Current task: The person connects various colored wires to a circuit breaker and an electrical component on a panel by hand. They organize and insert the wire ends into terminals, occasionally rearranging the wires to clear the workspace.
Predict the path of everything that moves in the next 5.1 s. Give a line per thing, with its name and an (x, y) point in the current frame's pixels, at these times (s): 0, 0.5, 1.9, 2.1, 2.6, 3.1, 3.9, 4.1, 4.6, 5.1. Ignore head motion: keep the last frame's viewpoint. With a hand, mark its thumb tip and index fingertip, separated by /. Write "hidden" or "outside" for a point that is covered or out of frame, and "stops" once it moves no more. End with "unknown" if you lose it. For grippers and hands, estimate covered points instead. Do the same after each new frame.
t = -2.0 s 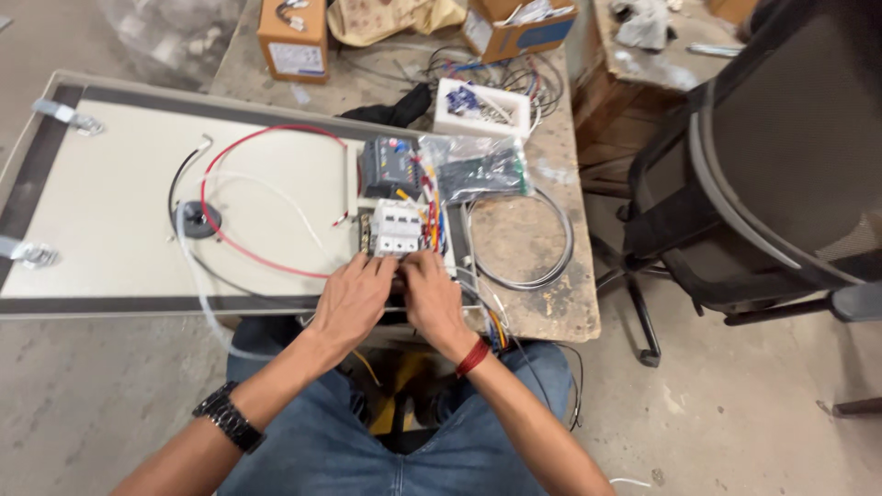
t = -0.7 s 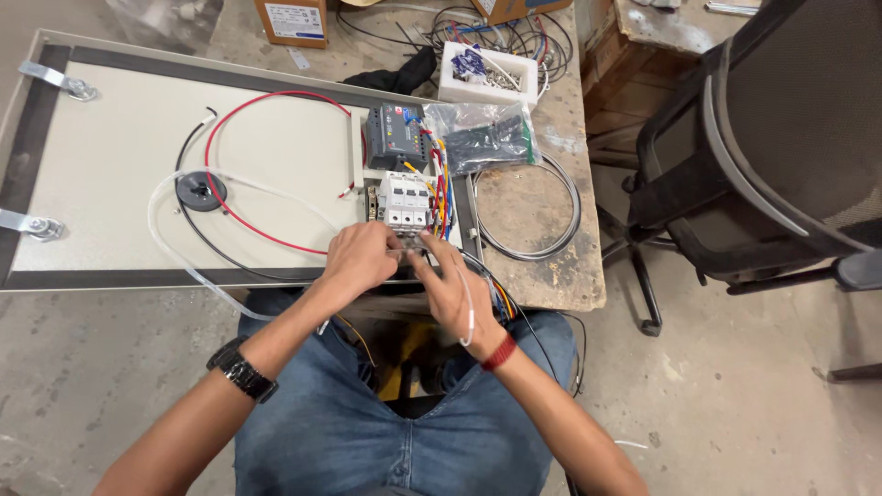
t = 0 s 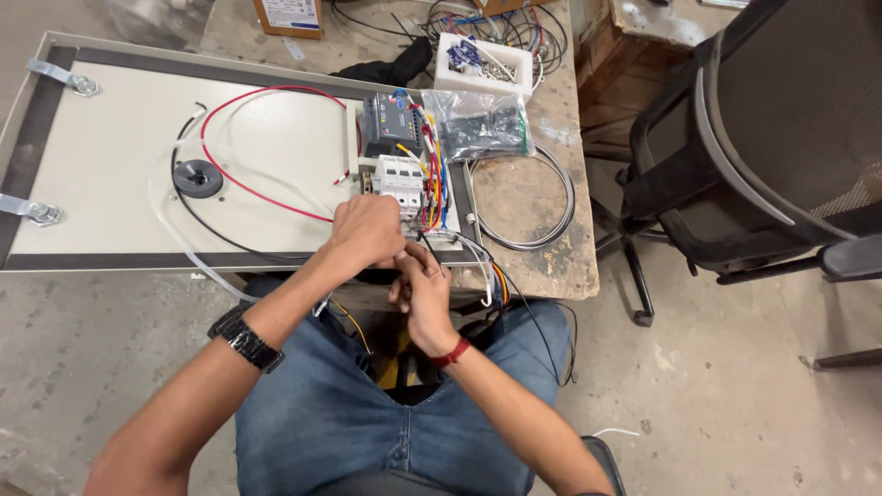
translucent spiral cable wrap: (153, 200) (160, 174) (469, 378) (378, 404) (387, 358) (396, 315) (399, 304) stops
long red wire: (218, 110) (218, 110) (218, 110) (218, 110) (218, 110) (218, 110) (208, 87) (217, 72) (220, 98) (220, 98)
left hand: (393, 241)/(389, 238) (398, 236)/(391, 225) (391, 246)/(393, 243) (387, 253)/(399, 241) (392, 249)/(397, 242) (383, 244)/(402, 238) (345, 220)/(350, 220) (341, 204)/(351, 203) (362, 246)/(356, 242) (366, 231)/(358, 228)
right hand: (401, 254)/(394, 242) (392, 256)/(391, 246) (497, 434)/(496, 406) (395, 333)/(400, 295) (399, 265)/(409, 252) (408, 246)/(410, 234) (400, 243)/(403, 236) stops

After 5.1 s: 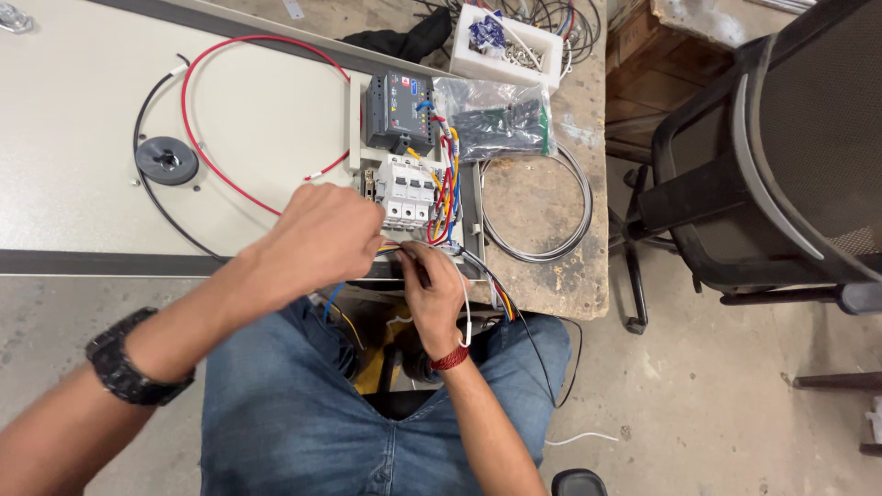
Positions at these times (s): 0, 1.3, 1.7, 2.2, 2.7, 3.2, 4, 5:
bunch of yellow, blue and grey wires: (340, 287) (353, 275) (348, 276) (352, 279) (366, 267) (368, 268) (361, 267) (351, 279)
grey wire with white ferrule: hidden (350, 272) (333, 279) (359, 221) (398, 205) (392, 208) hidden (319, 299)
left hand: (365, 240)/(355, 235) (331, 318)/(332, 308) (270, 311)/(276, 300) (341, 188)/(331, 177) (377, 202)/(392, 190) (376, 204)/(387, 200) (358, 317)/(364, 302) (347, 246)/(347, 240)

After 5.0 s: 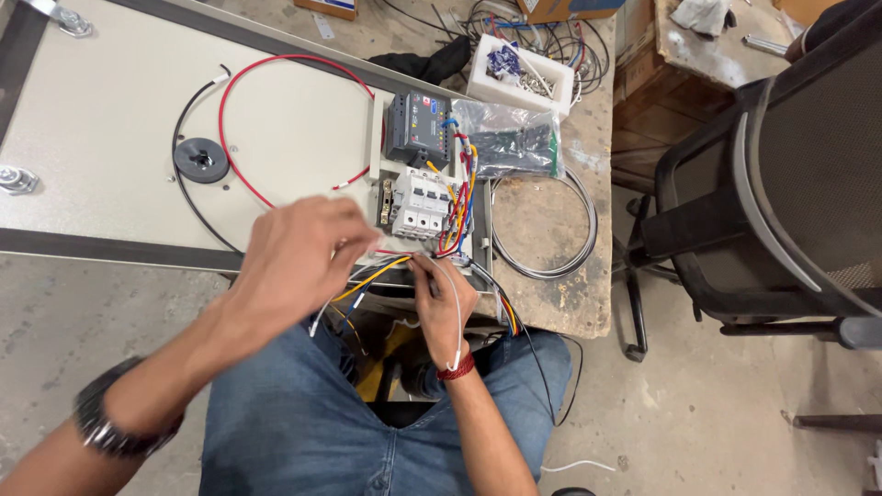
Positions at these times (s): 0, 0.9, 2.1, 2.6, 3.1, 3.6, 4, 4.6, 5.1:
translucent spiral cable wrap: (401, 322) (396, 317) (392, 312) (396, 314) (406, 342) (389, 337) (413, 310) (384, 286) (380, 286)
bunch of yellow, blue and grey wires: (362, 280) (371, 272) hidden hidden hidden (397, 264) (385, 263) hidden hidden
grey wire with white ferrule: (372, 249) (419, 206) (434, 219) hidden hidden hidden hidden hidden hidden
white wire with hooked end: (456, 303) (456, 303) (456, 303) (456, 303) (456, 303) (456, 303) (456, 303) (490, 279) (488, 221)
left hand: (367, 244)/(367, 239) (425, 191)/(436, 179) (399, 271)/(409, 248) (389, 251)/(402, 246) (401, 249)/(405, 246) (397, 250)/(407, 244) (398, 255)/(416, 243) (401, 255)/(413, 249) (399, 249)/(401, 249)
right hand: (412, 264)/(418, 257) (413, 258)/(420, 251) (417, 250)/(424, 254) (418, 264)/(429, 256) (422, 271)/(432, 265) (419, 263)/(413, 258) (422, 263)/(410, 256) (416, 256)/(421, 245) (425, 244)/(420, 235)

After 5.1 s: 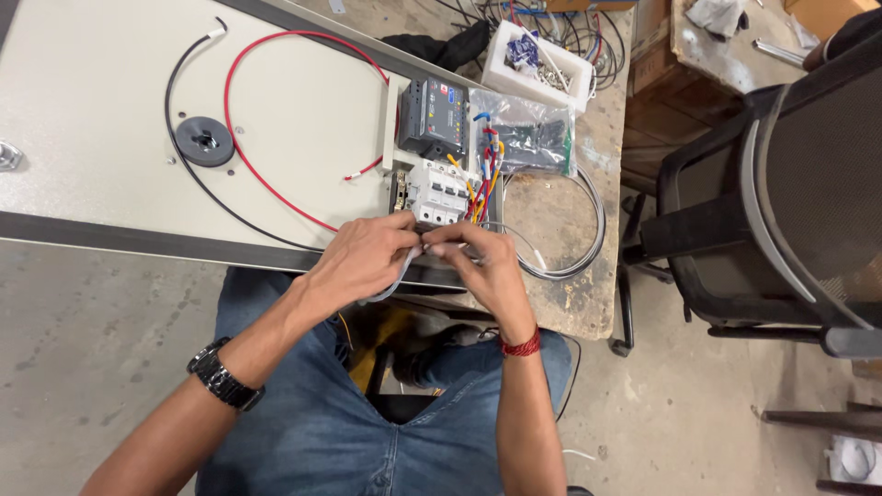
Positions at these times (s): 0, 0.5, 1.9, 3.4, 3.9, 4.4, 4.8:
translucent spiral cable wrap: (390, 288) (430, 288) (429, 283) (331, 109) (486, 429) (446, 385) (450, 396)
white wire with hooked end: (513, 230) (525, 212) (501, 277) stops
left hand: (411, 250)/(412, 249) (414, 242)/(408, 235) (395, 261)/(405, 252) (413, 256)/(414, 246) (419, 253)/(418, 244) stops
right hand: (440, 247)/(435, 238) (440, 216)/(440, 216) (423, 286)/(437, 263) (410, 282)/(400, 285) (448, 367)/(435, 379) (414, 479)/(410, 429) (504, 487)/(491, 455)

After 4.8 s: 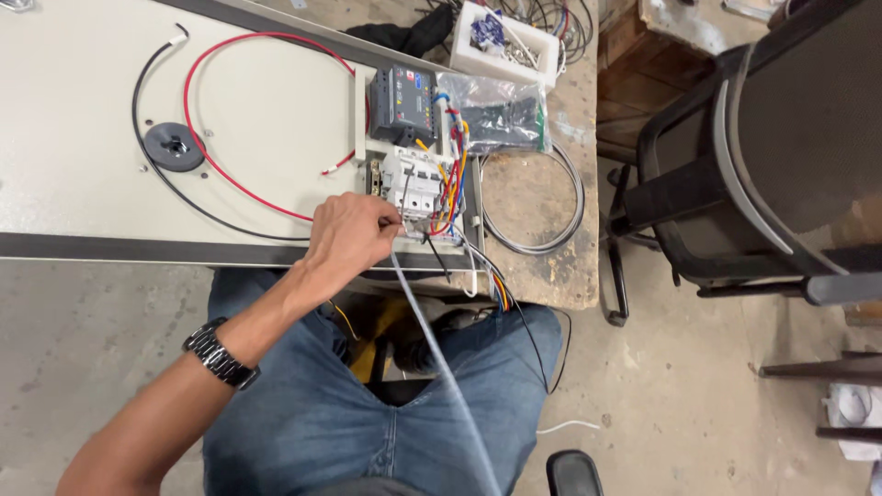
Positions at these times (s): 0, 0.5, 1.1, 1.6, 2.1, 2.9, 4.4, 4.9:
translucent spiral cable wrap: (448, 375) (453, 457) (72, 156) (310, 223) (300, 233) stops
grey wire with white ferrule: (407, 186) hidden hidden hidden (413, 204) hidden (397, 185) (398, 188)
white wire with hooked end: (467, 252) (467, 252) (467, 252) (467, 252) (485, 178) (483, 258) (482, 182) (490, 202)
right hand: (509, 456)/(493, 426) (494, 323)/(484, 287) (344, 297)/(325, 275) (406, 230)/(406, 216) (417, 203)/(416, 211) (404, 230)/(404, 218) (408, 209)/(412, 210) (409, 221)/(413, 220)

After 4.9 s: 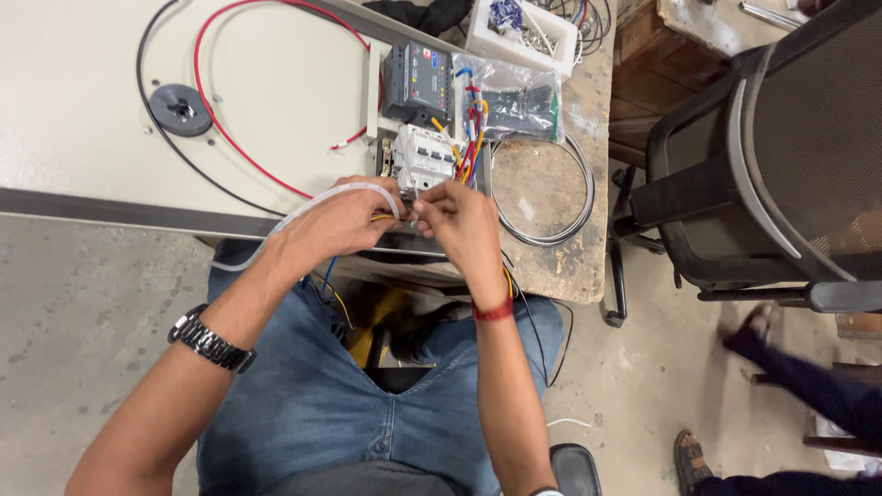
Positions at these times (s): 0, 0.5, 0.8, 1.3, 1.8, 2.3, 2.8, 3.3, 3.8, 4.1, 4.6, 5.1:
bunch of yellow, blue and grey wires: (378, 218) (375, 215) (378, 216) (379, 215) (394, 217) (393, 216) (396, 217) (395, 214) hidden hidden hidden (377, 213)
grey wire with white ferrule: (409, 172) (425, 181) (434, 186) hidden hidden hidden hidden hidden hidden (406, 153) (426, 154) (426, 154)
white wire with hooked end: (502, 193) (477, 247) (477, 247) (485, 197) (466, 226) (465, 219) (463, 236) (463, 236) (486, 225) stops
left hand: (393, 227)/(400, 218) (393, 225)/(403, 215) (396, 224)/(405, 212) (394, 223)/(391, 216) (390, 221)/(399, 215) (388, 219)/(398, 213) (392, 220)/(402, 213) (391, 217)/(411, 206) (386, 215)/(390, 217) (375, 222)/(389, 218) (382, 221)/(396, 213) (381, 212)/(393, 193)
right hand: (418, 206)/(422, 206) (419, 277)/(410, 271) (405, 260)/(402, 244) (414, 210)/(418, 208) (413, 207)/(434, 217) (419, 212)/(439, 224) (420, 249)/(424, 241) (418, 228)/(415, 209) (409, 201)/(421, 183) (421, 179)/(427, 172) (414, 234)/(410, 212) (401, 212)/(403, 191)

